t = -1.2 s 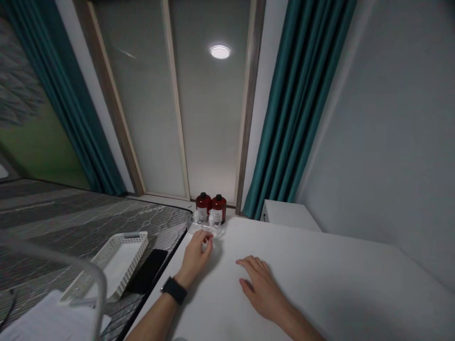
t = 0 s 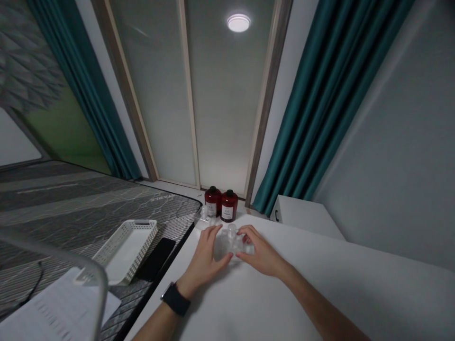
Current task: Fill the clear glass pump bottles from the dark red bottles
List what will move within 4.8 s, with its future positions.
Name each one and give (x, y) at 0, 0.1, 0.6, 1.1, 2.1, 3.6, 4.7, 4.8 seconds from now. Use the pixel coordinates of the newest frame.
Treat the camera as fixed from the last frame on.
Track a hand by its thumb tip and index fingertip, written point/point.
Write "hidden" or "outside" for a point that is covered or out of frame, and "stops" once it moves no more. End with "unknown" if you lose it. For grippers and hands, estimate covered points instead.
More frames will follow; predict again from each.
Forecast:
clear glass pump bottle: (232, 244) (232, 245) (230, 246) (214, 234) (223, 243) (268, 269) (268, 260) (268, 260)
dark red bottle with white label: (229, 207) (229, 207) (229, 207) (229, 206) (243, 220) (309, 289) (290, 304) (289, 307)
small black bottle cap: (230, 192) (230, 192) (230, 192) (229, 191) (246, 205) (319, 270) (298, 282) (297, 285)
left hand: (227, 251)/(224, 227) (226, 254)/(228, 231) (222, 258)/(227, 233) (210, 245)/(206, 225) (218, 251)/(217, 229) (249, 267)/(259, 245) (251, 261)/(257, 254) (264, 269)/(272, 262)
right hand: (239, 252)/(236, 238) (240, 256)/(237, 241) (245, 253)/(234, 239) (233, 204)/(236, 194) (239, 215)/(244, 202) (299, 275)/(306, 252) (288, 293)/(302, 254) (290, 296)/(300, 255)

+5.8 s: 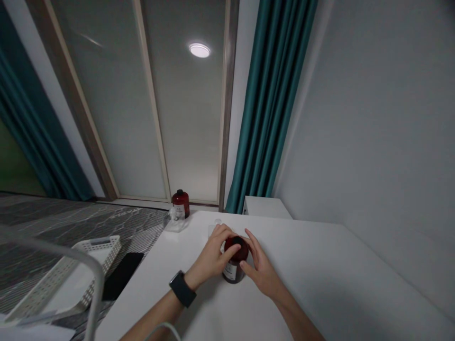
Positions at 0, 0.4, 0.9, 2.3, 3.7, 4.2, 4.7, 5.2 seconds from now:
left hand: (240, 244)/(240, 243) (236, 249)/(234, 245) (224, 257)/(233, 250) (225, 253)/(232, 252) (227, 267)/(235, 248) stops
right hand: (241, 261)/(246, 230) (239, 265)/(243, 234) (249, 254)/(241, 240) (240, 249)/(240, 236) (242, 247)/(237, 238) (239, 248)/(237, 237) (240, 246)/(240, 237) (242, 244)/(243, 236)

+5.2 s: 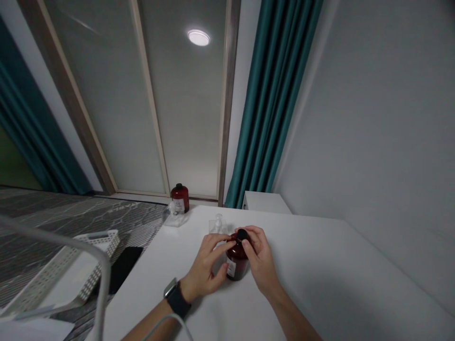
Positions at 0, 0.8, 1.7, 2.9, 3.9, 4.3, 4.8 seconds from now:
dark red bottle with white label: (237, 258) (236, 257) (237, 257) hidden (244, 249) (252, 242) (254, 239)
small black bottle cap: (242, 235) (229, 247) (211, 235) (200, 242) hidden hidden (201, 241)
left hand: (227, 262)/(237, 244) (227, 252)/(231, 241) (209, 241)/(209, 235) (196, 247)/(200, 240) (225, 242)/(236, 238) (217, 241)/(222, 239) (212, 233)/(209, 223)
right hand: (244, 239)/(245, 231) (236, 253)/(230, 248) (243, 248)/(239, 238) unknown

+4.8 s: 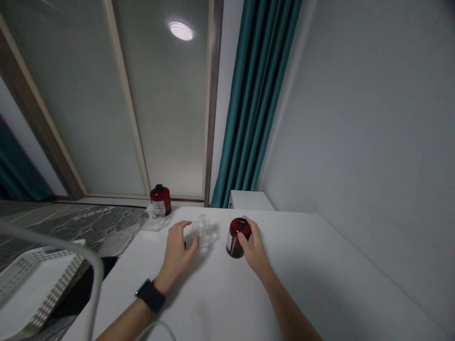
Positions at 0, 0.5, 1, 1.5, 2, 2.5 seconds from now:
clear glass pump bottle: (203, 234) (205, 236) (211, 240) (211, 242) (210, 247) (211, 253)
dark red bottle with white label: (238, 238) (238, 233) (240, 225) stops
left hand: (194, 235)/(191, 225) (198, 240)/(197, 231) (203, 245)/(204, 235) (202, 247)/(204, 237) (206, 250)/(205, 246) (210, 250)/(213, 245)
right hand: (240, 234)/(243, 218) (238, 230)/(245, 217) (239, 224)/(248, 213) (244, 232)/(249, 215) (215, 260)/(220, 228) (212, 266)/(220, 226)

